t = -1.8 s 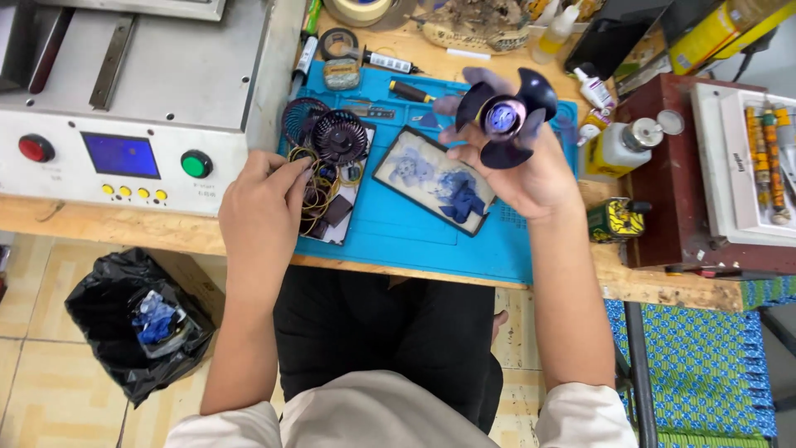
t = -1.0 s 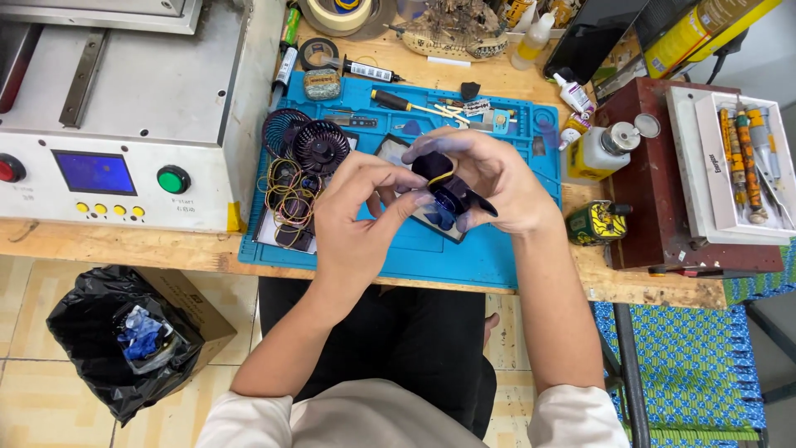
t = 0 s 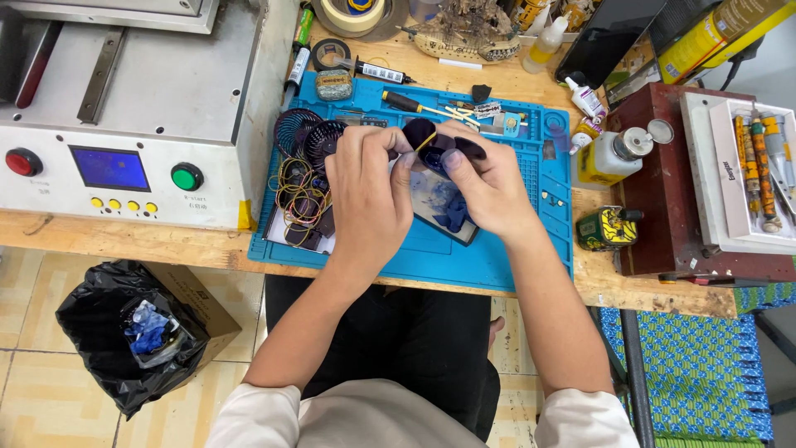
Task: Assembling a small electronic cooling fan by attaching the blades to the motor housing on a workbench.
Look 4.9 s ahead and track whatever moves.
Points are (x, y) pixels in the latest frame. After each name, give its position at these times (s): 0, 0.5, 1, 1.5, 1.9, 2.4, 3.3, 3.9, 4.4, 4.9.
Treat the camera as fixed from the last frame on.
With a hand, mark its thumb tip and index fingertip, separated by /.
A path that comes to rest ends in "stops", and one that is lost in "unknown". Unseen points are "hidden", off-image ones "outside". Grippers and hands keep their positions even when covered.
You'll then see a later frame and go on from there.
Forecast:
dark purple three-blade fan propeller: (439, 149) (450, 150) (442, 169) (498, 120) (476, 133) (486, 126) (542, 93) (446, 163) (439, 201) (397, 227)
yellow rubber band: (425, 142) (411, 132) (407, 141) (444, 128) (407, 124) (427, 123) (266, 119) hidden hidden hidden
left hand: (405, 149)/(405, 150) (378, 135)/(376, 136) (366, 132)/(364, 133) (391, 159)/(387, 159) (335, 127)/(333, 129) (355, 139)/(355, 145) (252, 132)/(251, 131) (392, 207)/(358, 130) (454, 246)/(426, 155) (422, 265)/(377, 194)
right hand: (452, 147)/(424, 134) (468, 142)/(438, 128) (454, 147)/(425, 160) (527, 106)/(489, 97) (499, 119)/(463, 115) (516, 121)/(478, 100) (570, 83)/(527, 80) (461, 132)/(458, 165) (454, 149)/(407, 147) (465, 217)/(461, 197)

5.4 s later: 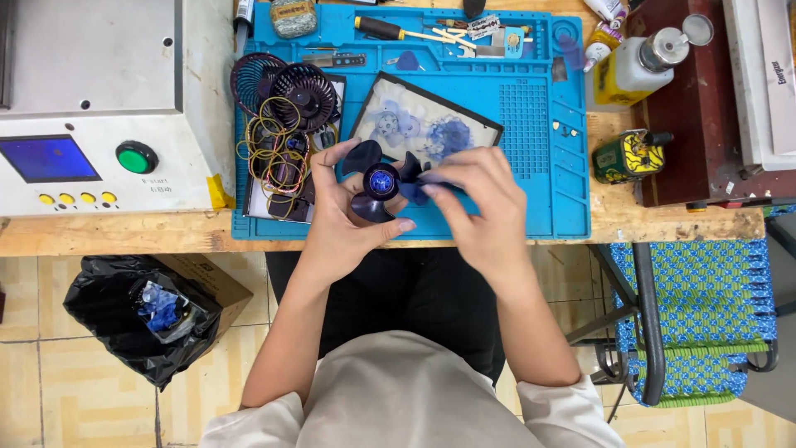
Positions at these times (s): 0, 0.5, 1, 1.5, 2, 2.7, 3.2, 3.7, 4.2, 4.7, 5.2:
dark purple three-blade fan propeller: (381, 182) (375, 181) (383, 189) (378, 192) (374, 186) (385, 184) (424, 193) (423, 186) (414, 198) (416, 207) (418, 210)
blue-stained wiping cloth: (420, 189) (402, 199) (412, 169) (411, 179) (408, 186) (654, 121) (691, 50) (689, 39) (459, 178) (419, 172) (424, 175)
left hand: (414, 226)/(354, 148) (404, 221)/(342, 147) (407, 235)/(353, 155) (402, 237)/(350, 155) (402, 233)/(350, 154) (407, 227)/(364, 143) (441, 225)/(424, 146) (447, 216)/(426, 142) (437, 222)/(419, 134) (434, 239)/(428, 154) (435, 233)/(428, 149)
right hand: (426, 182)/(424, 176) (398, 187)/(403, 187) (405, 170)/(412, 173) (407, 177)/(415, 182) (404, 181)/(413, 187) (668, 118)/(677, 107) (684, 46)/(687, 35) (669, 42)/(685, 36) (456, 184)/(461, 167) (412, 176)/(414, 173) (424, 182)/(427, 181)

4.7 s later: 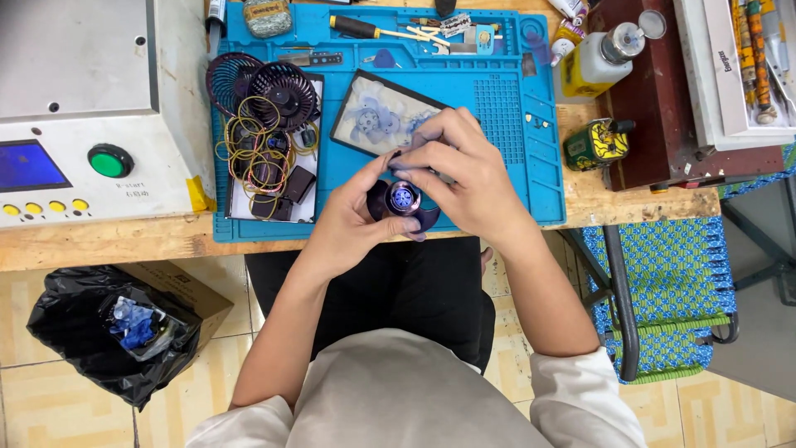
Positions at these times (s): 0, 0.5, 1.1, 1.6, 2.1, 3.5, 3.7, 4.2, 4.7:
dark purple three-blade fan propeller: (402, 199) (404, 201) (402, 207) (402, 205) (401, 207) (432, 199) (437, 171) (439, 137) (426, 140)
blue-stained wiping cloth: (404, 163) (410, 166) (432, 181) (431, 184) (441, 193) (462, 182) (461, 165) (471, 133) (444, 134)
left hand: (422, 229)/(411, 147) (422, 224)/(411, 142) (421, 234)/(404, 145) (418, 232)/(398, 149) (415, 232)/(397, 141) (407, 244)/(412, 167) (416, 220)/(413, 149) (433, 179)/(431, 127) (434, 172)/(425, 127)
right hand: (397, 168)/(399, 165) (409, 173)/(413, 172) (433, 182)/(432, 177) (423, 188)/(424, 182) (434, 182)/(437, 175) (463, 192)/(461, 187) (466, 164)/(464, 160) (470, 139)/(466, 124) (447, 139)/(447, 134)

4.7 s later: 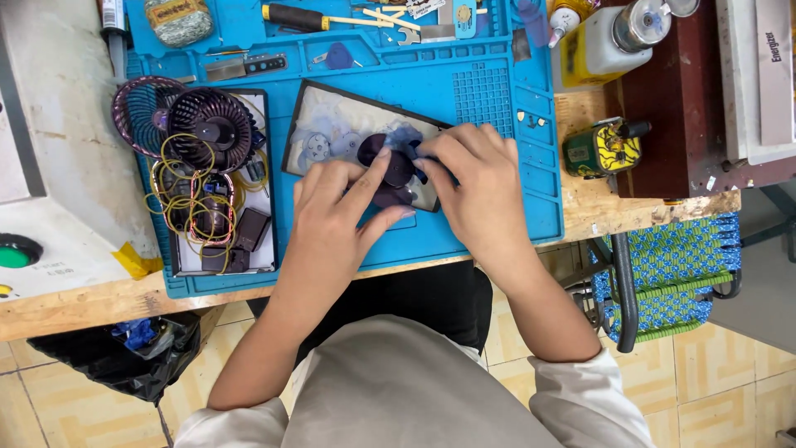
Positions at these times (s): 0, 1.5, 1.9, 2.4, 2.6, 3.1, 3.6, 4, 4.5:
blue-stained wiping cloth: (417, 154) (447, 133) (415, 141) (421, 164) (422, 144) (421, 157) (421, 177) (419, 140) (422, 175)
right hand: (421, 159)/(419, 156) (449, 147)/(456, 135) (415, 151)/(417, 155) (417, 166)/(421, 168) (423, 143)/(425, 151) (419, 161)/(421, 164) (418, 171)/(416, 171) (418, 149)/(420, 154) (424, 172)/(424, 177)

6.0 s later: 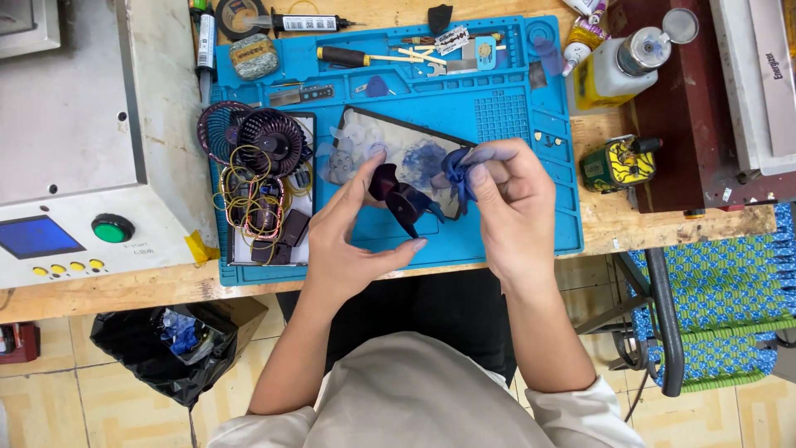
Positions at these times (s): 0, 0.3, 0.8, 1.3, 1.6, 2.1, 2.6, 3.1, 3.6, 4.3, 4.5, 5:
dark purple three-blade fan propeller: (400, 199) (391, 198) (394, 194) (388, 190) (382, 188) (337, 259) (379, 193) (380, 201) (372, 198) (386, 189) stops
blue-stained wiping cloth: (458, 174) (414, 194) (427, 184) (415, 166) (416, 173) (466, 188) (445, 215) (409, 195) (386, 198) (679, 45) (675, 42) (417, 181)
left hand: (423, 234)/(370, 157) (418, 233)/(366, 155) (418, 221)/(367, 153) (412, 217)/(358, 153) (407, 215)/(347, 151) (296, 304)/(395, 218) (409, 237)/(340, 153) (410, 233)/(337, 159) (407, 228)/(329, 158) (413, 220)/(358, 151) (415, 220)/(363, 149) (410, 220)/(365, 142)
right hand: (470, 170)/(470, 162) (429, 196)/(415, 184) (428, 184)/(429, 183) (419, 168)/(418, 162) (422, 171)/(431, 176) (466, 169)/(474, 171) (440, 215)/(456, 199) (405, 187)/(400, 185) (389, 184)/(387, 184) (663, 33)/(686, 11) (646, 35)/(664, 27) (420, 180)/(424, 172)

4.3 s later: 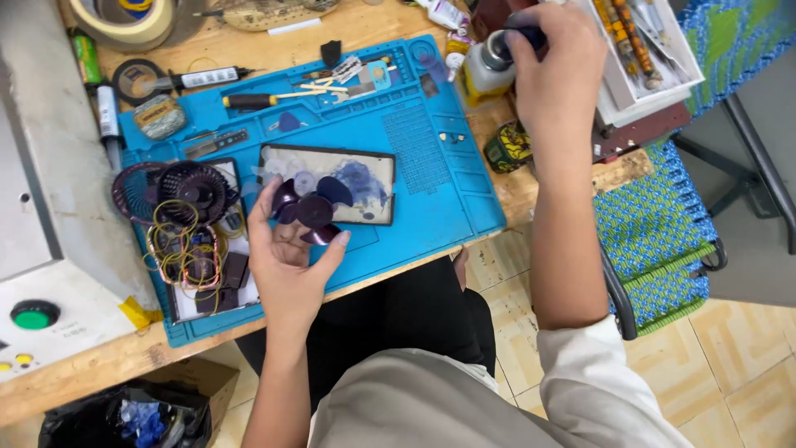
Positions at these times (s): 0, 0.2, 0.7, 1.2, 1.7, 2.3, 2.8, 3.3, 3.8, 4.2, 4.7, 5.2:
blue-stained wiping cloth: (522, 40) (522, 38) (339, 196) (323, 200) (347, 200) (358, 191) (311, 201) (318, 210) (322, 215) (328, 228) (331, 212) (334, 223)
left hand: (345, 232)/(278, 181) (347, 231)/(283, 177) (342, 232)/(284, 171) (341, 236)/(292, 176) (343, 241)/(296, 179) (340, 238)/(293, 178) (346, 240)/(298, 180) (346, 239)/(300, 180) (345, 244)/(299, 183) (345, 243)/(302, 184) stops
right hand: (509, 32)/(518, 13) (500, 37)/(510, 28) (341, 193)/(343, 185) (312, 201)/(321, 200) (333, 198)/(345, 197) (333, 197)/(350, 187) (319, 208)/(306, 203) (325, 228)/(304, 221) (324, 226)/(305, 211) (332, 237)/(309, 223) (332, 230)/(313, 216) (347, 234)/(322, 222)

